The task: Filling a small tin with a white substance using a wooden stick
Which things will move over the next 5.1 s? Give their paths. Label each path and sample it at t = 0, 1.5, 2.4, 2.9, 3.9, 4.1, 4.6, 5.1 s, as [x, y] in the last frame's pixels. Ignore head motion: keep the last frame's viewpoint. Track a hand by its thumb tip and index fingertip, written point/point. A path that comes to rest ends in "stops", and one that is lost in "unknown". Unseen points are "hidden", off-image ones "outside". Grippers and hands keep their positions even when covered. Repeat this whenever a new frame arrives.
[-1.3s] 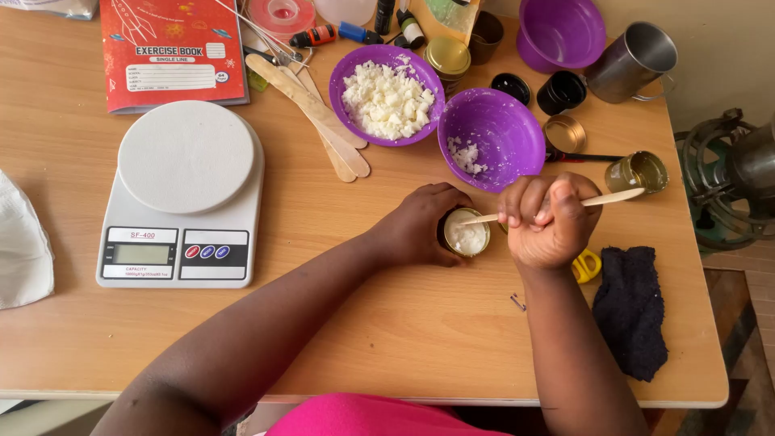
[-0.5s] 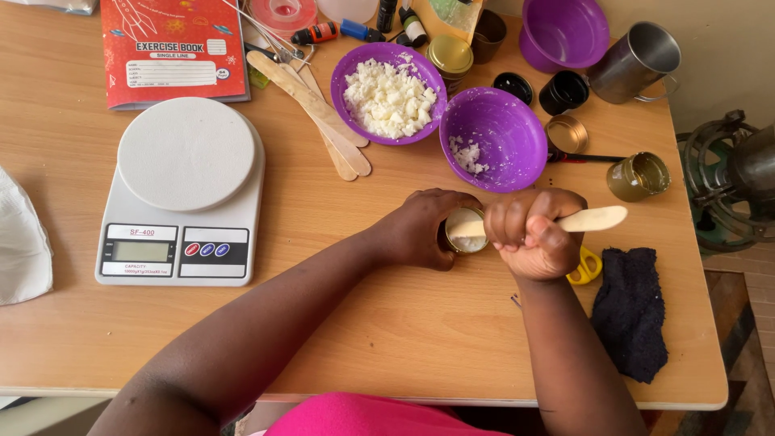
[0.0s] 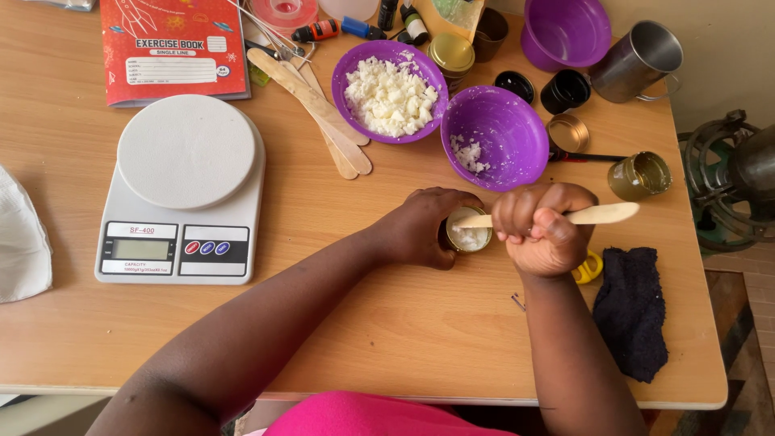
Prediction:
flat wooden stick: [547, 217] [569, 188] [570, 189] [567, 188] [550, 185] [548, 183] [572, 189] [572, 190]
left hand: [451, 255]/[483, 203] [469, 272]/[480, 204] stops
right hand: [537, 216]/[541, 235] [625, 145]/[580, 175] [622, 142]/[581, 175] [616, 144]/[576, 173] [596, 138]/[561, 170] [595, 137]/[558, 171] [623, 152]/[582, 180] [623, 152]/[582, 181]

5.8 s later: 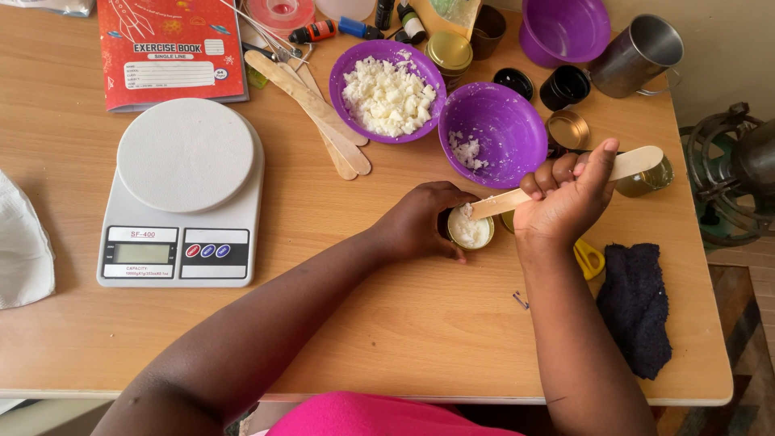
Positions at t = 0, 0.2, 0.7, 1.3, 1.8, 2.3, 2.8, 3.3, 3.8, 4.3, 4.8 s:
left hand: [468, 274]/[480, 204] [470, 275]/[480, 204] [470, 274]/[479, 202] [469, 273]/[479, 202] [470, 273]/[480, 202] [471, 274]/[481, 202] [470, 274]/[480, 203] [471, 275]/[478, 204] [471, 274]/[480, 203] [469, 276]/[481, 204] [460, 262]/[476, 175]
right hand: [617, 140]/[578, 172] [615, 136]/[577, 171] [621, 137]/[581, 172] [623, 146]/[582, 176] [622, 145]/[580, 176] [614, 146]/[575, 176] [599, 137]/[565, 170] [603, 146]/[565, 179] [601, 150]/[562, 186] [592, 134]/[560, 171] [589, 164]/[566, 196]

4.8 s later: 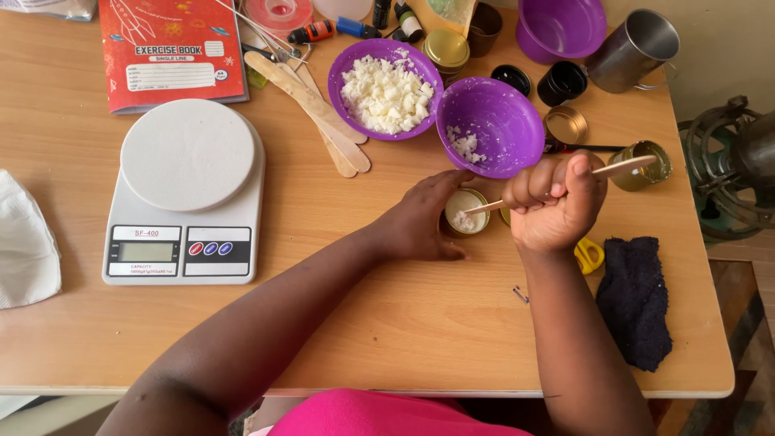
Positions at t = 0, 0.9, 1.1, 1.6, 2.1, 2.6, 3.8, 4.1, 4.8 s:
small round tin of white wax: [465, 212] [468, 223] [468, 224] [468, 226] [478, 158] [494, 106] [490, 104] [493, 109] [495, 109]
flat wooden stick: [559, 185] [563, 183] [559, 178] [560, 185] [602, 194] [597, 171] [592, 172] [584, 177] [567, 176]
left hand: [459, 257]/[474, 172] [468, 266]/[473, 200] [468, 268]/[475, 200] [469, 267]/[476, 201] [479, 179]/[485, 125] [479, 113]/[519, 77] [482, 105]/[520, 89] [491, 108]/[525, 94] [493, 108]/[531, 92]
right hand: [584, 157]/[562, 189] [600, 146]/[572, 178] [598, 139]/[571, 173] [588, 154]/[567, 191] [597, 185]/[569, 194] [595, 160]/[584, 160] [594, 161]/[593, 154] [581, 160]/[582, 157] [553, 158]/[555, 154]

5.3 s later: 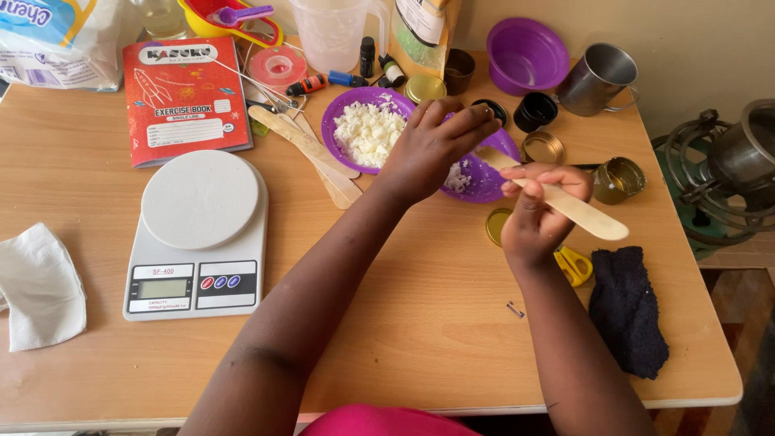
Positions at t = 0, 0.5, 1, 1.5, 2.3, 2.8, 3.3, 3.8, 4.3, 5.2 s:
small round tin of white wax: [466, 138] [462, 131] [462, 103] [453, 261] [454, 255] stops
flat wooden stick: [550, 191] [535, 198] [552, 173] [579, 179] [514, 194] [524, 201] [519, 201] [518, 199] [509, 199] [518, 204]
left hand: [464, 136]/[495, 122] [459, 130]/[487, 115] [445, 129]/[463, 67] [444, 294]/[456, 237] [452, 285]/[460, 229] [450, 288]/[461, 228] [452, 295]/[461, 229] stops
right hand: [539, 191]/[545, 180] [523, 194]/[532, 180] [540, 159]/[553, 159] [616, 156]/[586, 162] [528, 159]/[503, 182] [545, 158]/[526, 198] [540, 157]/[523, 197] [536, 157]/[521, 196] [521, 164]/[513, 205] [528, 162]/[518, 203]

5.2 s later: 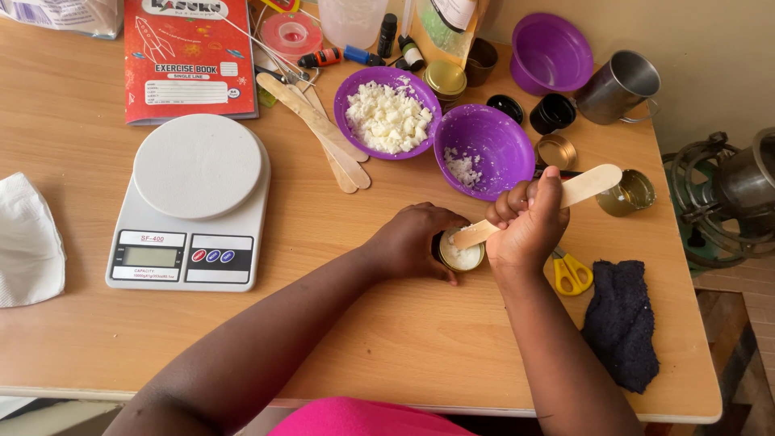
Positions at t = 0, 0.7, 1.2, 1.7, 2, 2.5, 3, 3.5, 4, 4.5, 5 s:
flat wooden stick: [535, 207] [541, 208] [538, 207] [557, 212] [550, 211] [534, 208] [527, 197] [541, 207] [533, 207] [528, 202] [524, 199]
right hand: [551, 166]/[535, 207] [561, 172]/[541, 212] [555, 166]/[539, 205] [582, 176]/[553, 211] [575, 175]/[551, 210] [558, 171]/[541, 206] [539, 171]/[532, 207] [558, 166]/[544, 202] [558, 164]/[539, 199] [551, 161]/[533, 199] [539, 161]/[528, 204]

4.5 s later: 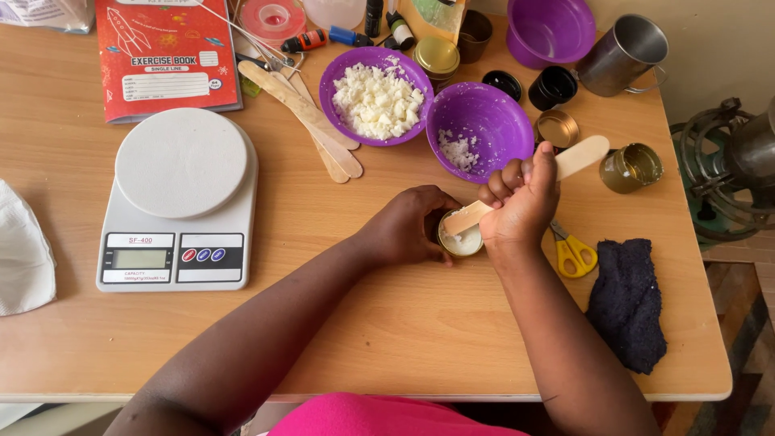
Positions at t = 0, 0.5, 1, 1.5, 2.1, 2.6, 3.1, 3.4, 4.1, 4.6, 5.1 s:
flat wooden stick: [526, 185] [521, 182] [542, 191] [533, 192] [527, 191] [522, 182] [543, 184] [552, 187] [533, 206] [547, 204] [550, 198]
left hand: [454, 276]/[458, 213] [452, 267]/[472, 212] [458, 274]/[459, 212] [456, 275]/[457, 215] [455, 276]/[459, 214] [453, 277]/[459, 216] [445, 273]/[467, 197] [454, 274]/[455, 206] [452, 262]/[465, 206] [446, 260]/[458, 201] [442, 256]/[443, 216]
right hand: [548, 140]/[531, 182] [535, 142]/[525, 187] [567, 147]/[543, 186] [556, 150]/[536, 186] [550, 149]/[533, 184] [546, 140]/[528, 182] [557, 149]/[543, 191] [566, 142]/[550, 185] [514, 193]/[516, 229] [531, 185]/[529, 219] [531, 180]/[531, 215]

